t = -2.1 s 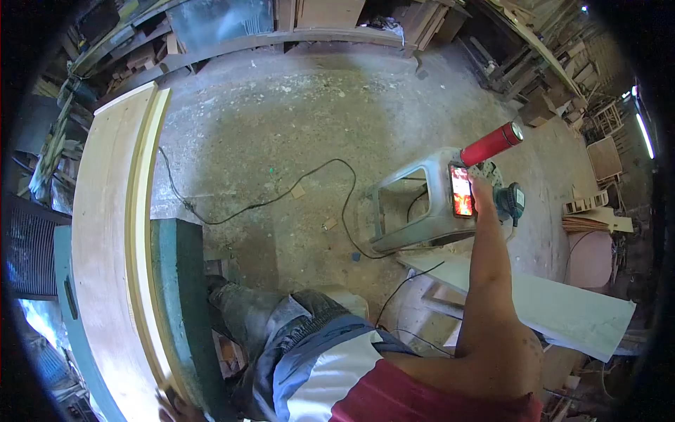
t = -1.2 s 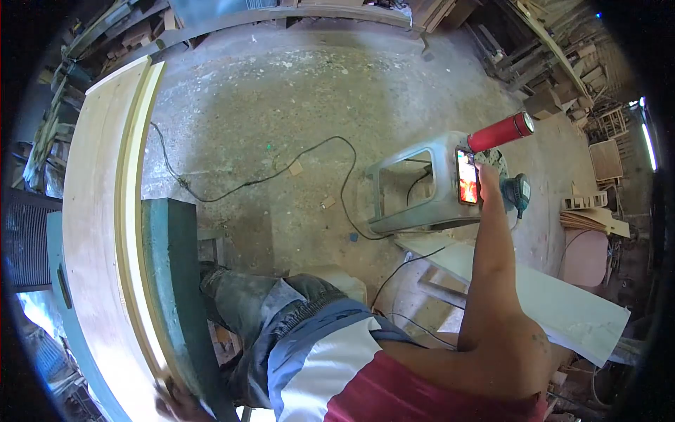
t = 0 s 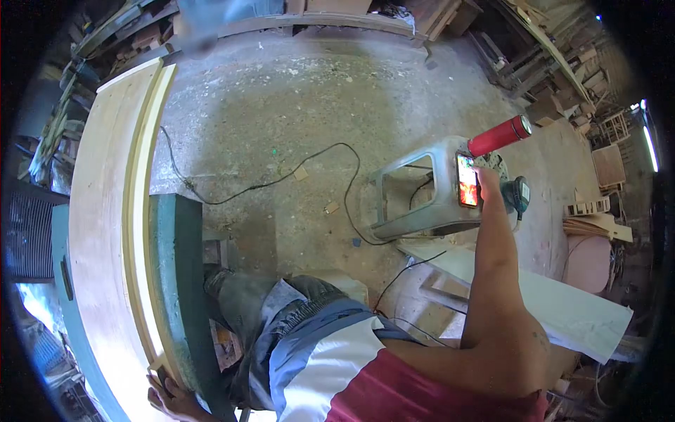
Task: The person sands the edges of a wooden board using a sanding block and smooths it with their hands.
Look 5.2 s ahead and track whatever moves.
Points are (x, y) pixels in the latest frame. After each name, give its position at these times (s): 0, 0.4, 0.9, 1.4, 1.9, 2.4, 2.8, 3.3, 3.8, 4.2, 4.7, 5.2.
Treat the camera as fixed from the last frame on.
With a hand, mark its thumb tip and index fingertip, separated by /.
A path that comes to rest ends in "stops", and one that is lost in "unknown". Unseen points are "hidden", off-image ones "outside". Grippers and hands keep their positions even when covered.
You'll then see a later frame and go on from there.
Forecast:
wooden sanding block with dark sandpaper: (161, 378) (161, 386) (178, 411) (157, 369) outside outside outside (175, 405) (144, 345) (173, 406) (159, 380) (169, 400)
left hand: (162, 381)/(147, 375) (169, 388)/(150, 385) (185, 410)/(166, 410) (166, 375)/(148, 369) outside outside outside (183, 407)/(167, 407) (157, 356)/(135, 348) (183, 404)/(161, 401) (163, 379)/(146, 372) (173, 399)/(157, 391)
right hand: (473, 167)/(475, 169) (453, 152)/(457, 149) (117, 240)/(106, 224) (115, 263)/(103, 244) (114, 261)/(102, 243) (115, 254)/(103, 238) (116, 254)/(103, 238) (113, 263)/(101, 247) (111, 268)/(99, 252) (110, 273)/(98, 257) stops

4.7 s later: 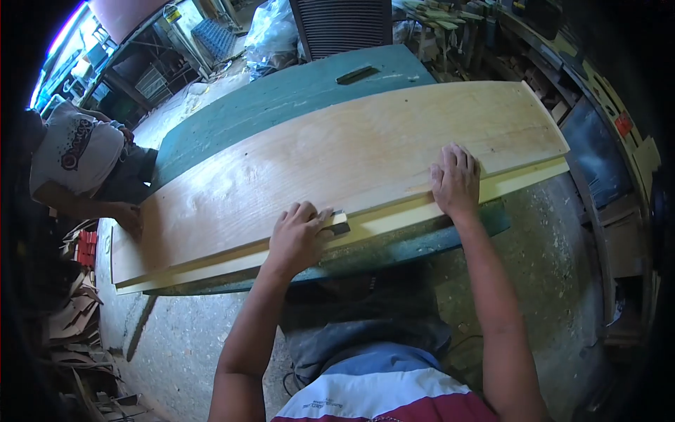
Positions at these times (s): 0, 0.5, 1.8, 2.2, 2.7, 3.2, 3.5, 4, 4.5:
wooden sanding block with dark sandpaper: (331, 226) (303, 235) (364, 214) (334, 225) (252, 212) stops
left hand: (335, 232)/(336, 208) (306, 240)/(312, 220) (365, 219)/(366, 204) (336, 231)/(335, 213) (250, 222)/(246, 204) (255, 221)/(248, 204) stops
right hand: (436, 164)/(446, 148) (434, 167)/(446, 149) (435, 168)/(447, 151) (433, 172)/(449, 150) (387, 200)/(410, 164) (346, 266)/(354, 230) (400, 230)/(421, 202) (304, 281)/(298, 248) (393, 235)/(407, 206)

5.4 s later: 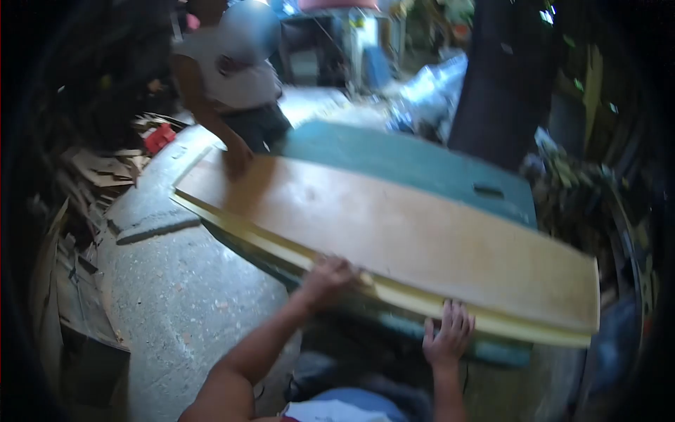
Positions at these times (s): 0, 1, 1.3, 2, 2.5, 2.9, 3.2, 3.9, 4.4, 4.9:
wooden sanding block with dark sandpaper: (356, 280) (394, 288) (503, 321) (501, 316) (416, 296) (502, 321) (413, 294) (432, 301) (545, 329) (449, 307)
left hand: (350, 284)/(360, 268) (388, 296)/(401, 277) (494, 325)/(499, 314) (492, 327)/(503, 310) (414, 305)/(427, 286) (490, 323)/(495, 317) (411, 306)/(421, 291) (429, 311)/(440, 293) (537, 335)/(540, 321) (445, 315)/(456, 298)
right hand: (427, 322)/(448, 303) (529, 317)/(547, 315) (526, 323)/(541, 317) (532, 323)/(547, 318) (531, 322)/(545, 317) (531, 324)/(544, 317) (530, 323)/(544, 317) (541, 339)/(545, 346) (541, 340)/(540, 336) (542, 339)/(537, 338)

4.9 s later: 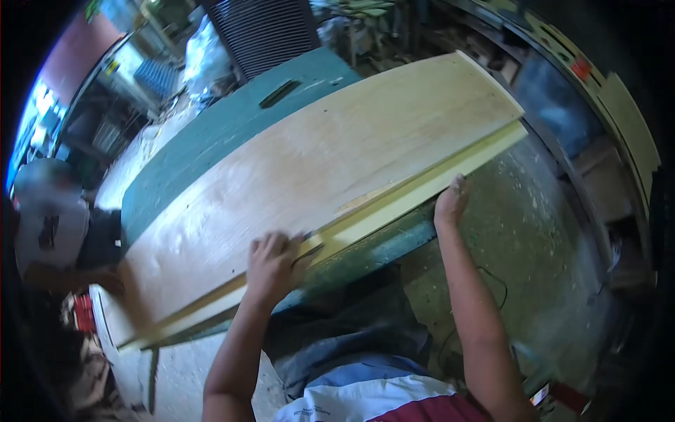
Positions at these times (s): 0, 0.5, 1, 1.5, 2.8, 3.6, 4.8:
wooden sanding block with dark sandpaper: (307, 248) (370, 210) (341, 226) (248, 280) (196, 369) (206, 344) (194, 390)
left hand: (312, 258)/(305, 234) (368, 222)/(363, 202) (337, 241)/(330, 226) (252, 290)/(243, 272) (190, 365)/(189, 358) (209, 349)/(198, 338) (197, 389)/(184, 385)
right hand: (459, 172)/(456, 172) (462, 170)/(458, 171) (463, 169)/(460, 175) (466, 164)/(479, 162) (207, 352)/(205, 327) (379, 204)/(420, 181) (224, 350)/(203, 331)

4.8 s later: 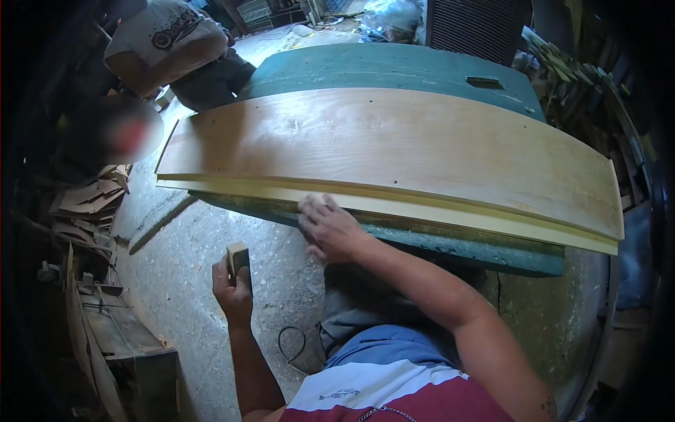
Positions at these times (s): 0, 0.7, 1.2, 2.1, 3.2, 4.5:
wooden sanding block with dark sandpaper: (239, 265) (366, 193) (511, 215) (506, 219) (516, 220) (612, 267)
left hand: (245, 266)/(233, 253) (363, 203)/(372, 179) (505, 224)/(509, 203) (305, 141)/(302, 135) (306, 141)/(305, 138) (300, 139)/(299, 138)
right hand: (311, 246)/(305, 214) (527, 231)/(550, 218) (523, 230)/(547, 216) (503, 225)/(511, 208) (512, 223)/(519, 210) (624, 248)/(626, 255)

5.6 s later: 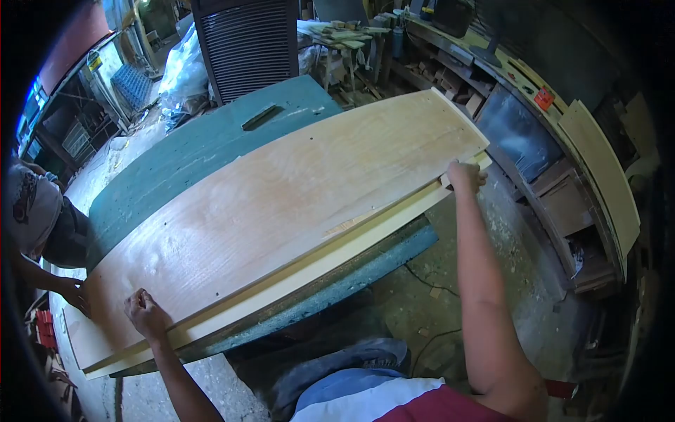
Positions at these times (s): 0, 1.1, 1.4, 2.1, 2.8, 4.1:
wooden sanding block with dark sandpaper: (456, 175) hidden hidden (464, 175) (437, 188) (489, 166)
right hand: (455, 159)/(478, 169) (478, 150)/(480, 151) (473, 148)/(475, 150) (441, 174)/(457, 169) (415, 188)/(443, 182) (476, 162)/(490, 161)

